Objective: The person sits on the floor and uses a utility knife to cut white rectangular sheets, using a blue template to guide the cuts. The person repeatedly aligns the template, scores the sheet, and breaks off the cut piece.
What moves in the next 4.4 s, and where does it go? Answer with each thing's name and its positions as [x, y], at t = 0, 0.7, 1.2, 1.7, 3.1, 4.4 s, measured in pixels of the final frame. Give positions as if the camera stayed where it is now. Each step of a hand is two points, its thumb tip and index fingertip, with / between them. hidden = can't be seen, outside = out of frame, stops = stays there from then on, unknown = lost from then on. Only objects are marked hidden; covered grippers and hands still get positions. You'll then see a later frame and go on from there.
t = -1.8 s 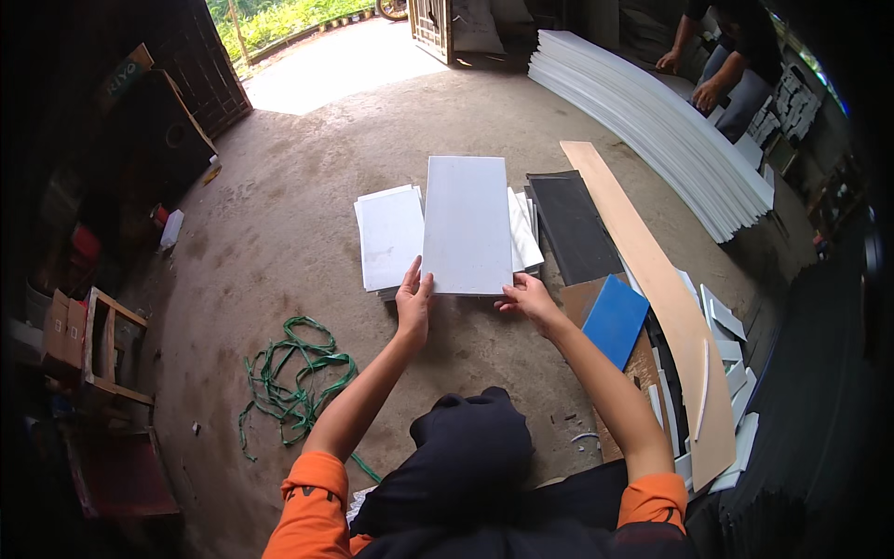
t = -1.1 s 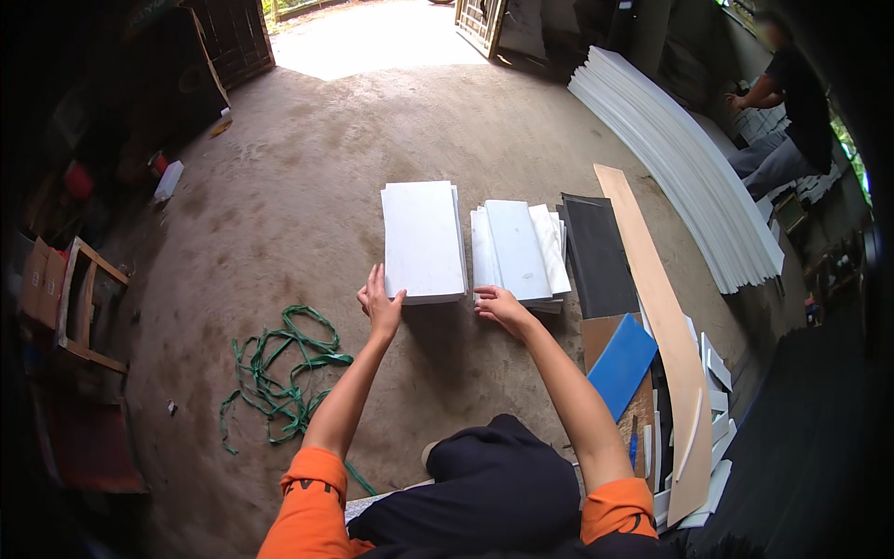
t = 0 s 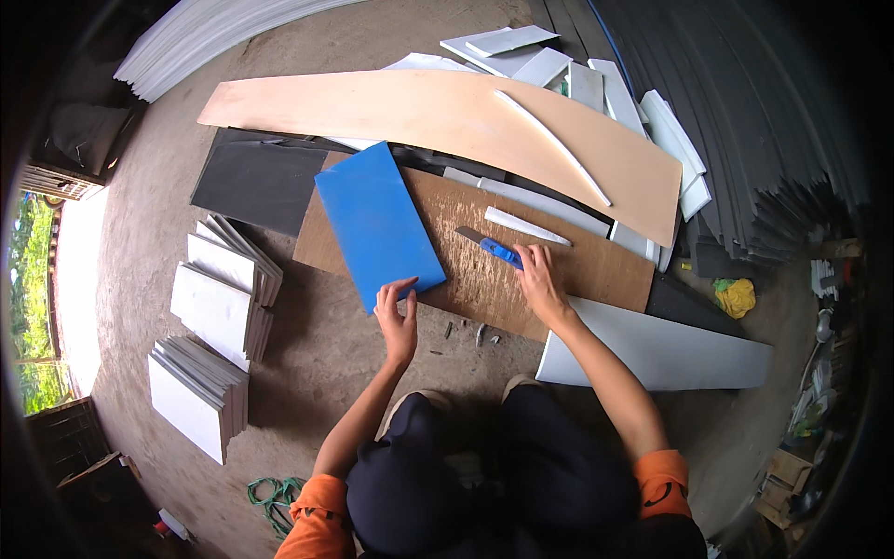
blue rectangular template: [379, 226] [389, 234] [389, 234] [389, 234] [496, 275] [473, 285]
blue utility knife: [497, 250] [629, 321] [716, 322] [636, 269] [626, 274] [616, 286]
long white foam board: [650, 351] [656, 354] [670, 345] [603, 291] stops
left hand: [411, 290]/[412, 279] [533, 364]/[582, 327] [553, 314]/[561, 294] [389, 245]/[396, 250] [422, 232]/[401, 225] [408, 280]/[393, 261]
right hand: [521, 271]/[520, 248] [624, 341]/[628, 335] [701, 337]/[703, 327] [624, 283]/[626, 275] [618, 296]/[634, 284] [540, 233]/[544, 216]

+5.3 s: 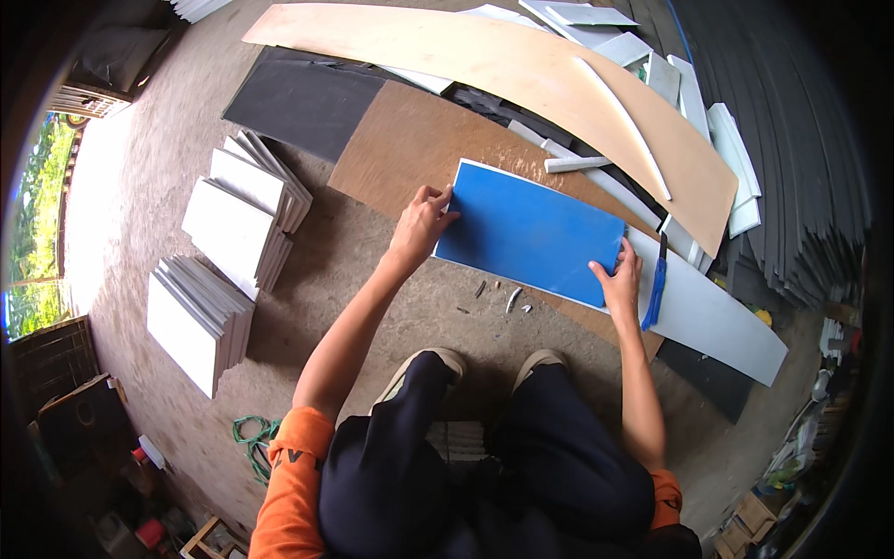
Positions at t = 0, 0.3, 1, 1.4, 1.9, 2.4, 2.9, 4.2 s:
left hand: [455, 216]/[452, 192] [454, 214]/[452, 193] [450, 216]/[448, 193] [447, 214]/[444, 194] [448, 255]/[458, 207] [445, 266]/[459, 216] [444, 265]/[457, 219] [467, 211]/[453, 157]

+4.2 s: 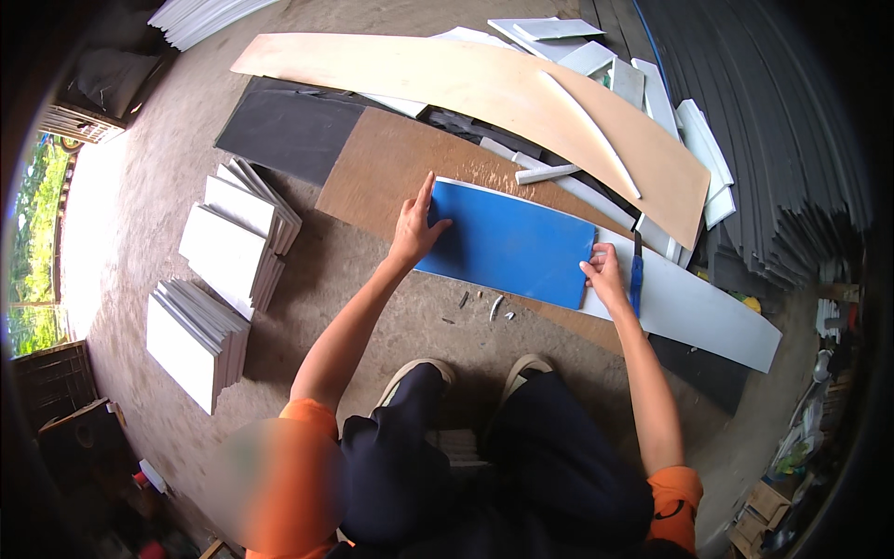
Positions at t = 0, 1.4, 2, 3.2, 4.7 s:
blue utility knife: [636, 277] [635, 276] [634, 268] [587, 270] [585, 263]
left hand: [446, 225]/[431, 175] [555, 311]/[583, 256] [554, 308]/[580, 254] unknown
right hand: [580, 265]/[593, 247] [627, 290]/[643, 279] [630, 280]/[627, 292] [582, 246]/[588, 244] [586, 237]/[590, 241]

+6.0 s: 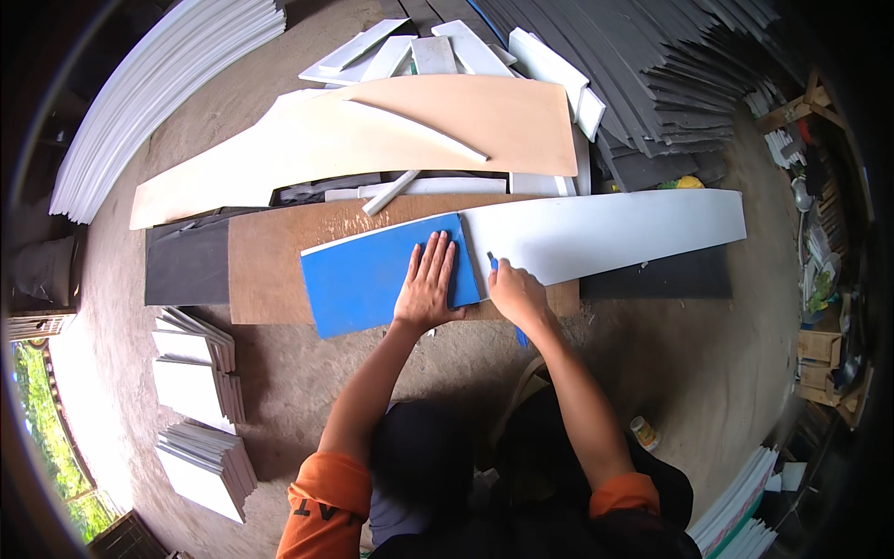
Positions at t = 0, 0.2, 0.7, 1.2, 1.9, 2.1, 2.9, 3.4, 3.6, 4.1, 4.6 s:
blue rectangular template: [388, 275] [393, 275] [390, 279] [392, 274] [282, 236] [246, 230] stops
blue utility knife: [499, 275] [479, 239] [481, 265] [500, 344] [499, 249] [504, 246] [540, 258] [601, 260] [600, 274] [561, 281] [528, 288]
long white foam board: [531, 245] [531, 245] [531, 245] [531, 245] [531, 245] [531, 245] [543, 248] [587, 250] [573, 261] [554, 265] [555, 259]
left hand: [467, 309]/[451, 243] [473, 308]/[458, 246] [471, 309]/[456, 244] [469, 308]/[455, 243] [334, 266]/[341, 229] [312, 233]/[295, 208] [468, 275]/[465, 226] [516, 303]/[531, 269] [505, 281]/[517, 260] [501, 273]/[504, 243] [500, 273]/[505, 241]
right hand: [495, 271]/[504, 273] [472, 228]/[483, 227] [467, 249]/[470, 253] [488, 314]/[493, 311] [493, 242]/[501, 244] [499, 238]/[506, 241] [542, 238]/[538, 247] [607, 256]/[603, 247] [611, 263]/[595, 256] [549, 286]/[555, 265] [523, 304]/[535, 305]

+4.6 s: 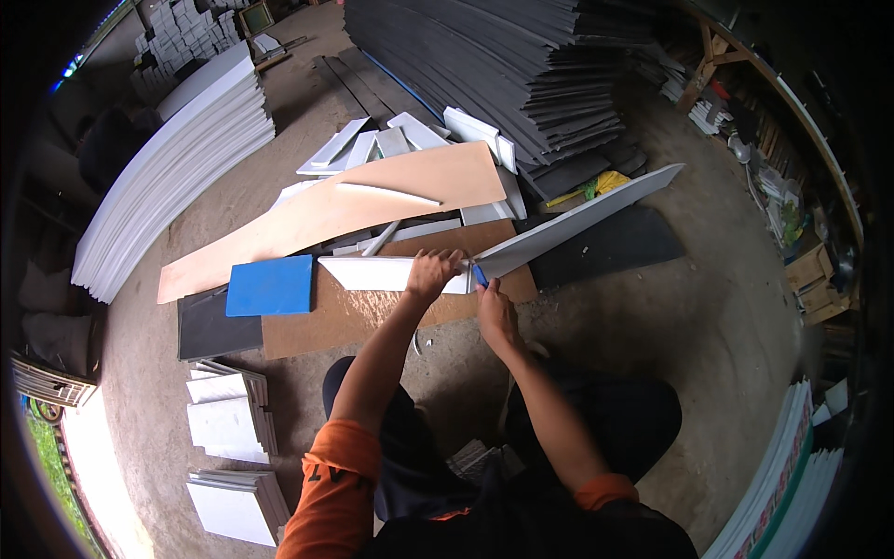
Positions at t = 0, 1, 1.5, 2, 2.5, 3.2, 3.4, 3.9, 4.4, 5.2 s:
blue utility knife: [481, 275] [465, 282] [467, 276] [471, 284] [466, 276] [466, 283] [467, 292] [462, 287] [464, 293] [510, 267]
long white foam board: [500, 259] [490, 267] [490, 264] [493, 262] [492, 264] [490, 267] [489, 270] [486, 274] [489, 278] [571, 230]
left hand: [461, 274]/[459, 252] [453, 274]/[450, 261] [456, 271]/[450, 258] [457, 268]/[449, 256] [459, 271]/[453, 258] [464, 267]/[457, 255] [462, 268]/[457, 256] [460, 271]/[456, 258] [464, 268]/[458, 257] [420, 223]/[410, 212]
right hand: [479, 286]/[490, 288] [463, 293]/[473, 295] [467, 293]/[475, 291] [470, 294]/[480, 300] [463, 284]/[473, 288] [462, 288]/[472, 294] [463, 299]/[473, 305] [458, 292]/[468, 297] [460, 297]/[469, 301] [508, 275]/[519, 284]

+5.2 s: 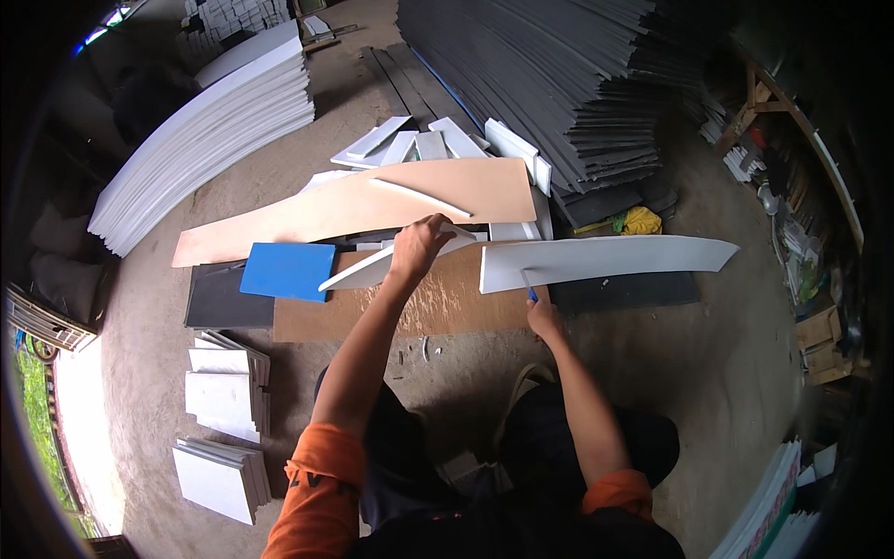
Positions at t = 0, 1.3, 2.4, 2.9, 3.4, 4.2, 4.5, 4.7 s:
blue rectangular template: [288, 271] [288, 271] [293, 274] [287, 273] [374, 314] [356, 312] [359, 302] [358, 298]
blue utility knife: [531, 291] [438, 191] [358, 259] [349, 254] [437, 254] [418, 262] [420, 247] [417, 243]
white rectangular sheet: [384, 264] [391, 266] [293, 290] stops
left hand: [452, 235]/[443, 223] [240, 289]/[230, 281] [275, 296]/[255, 293] [256, 278]/[250, 284] [325, 349]/[319, 342] [315, 348]/[299, 336] [314, 342]/[305, 331] [310, 335]/[301, 324]
right hand: [528, 298]/[536, 308] [416, 197]/[430, 191] [347, 271]/[351, 268] [336, 264]/[342, 261] [431, 283]/[433, 270] [412, 288]/[415, 275] [413, 274]/[416, 262] [412, 271]/[414, 257]

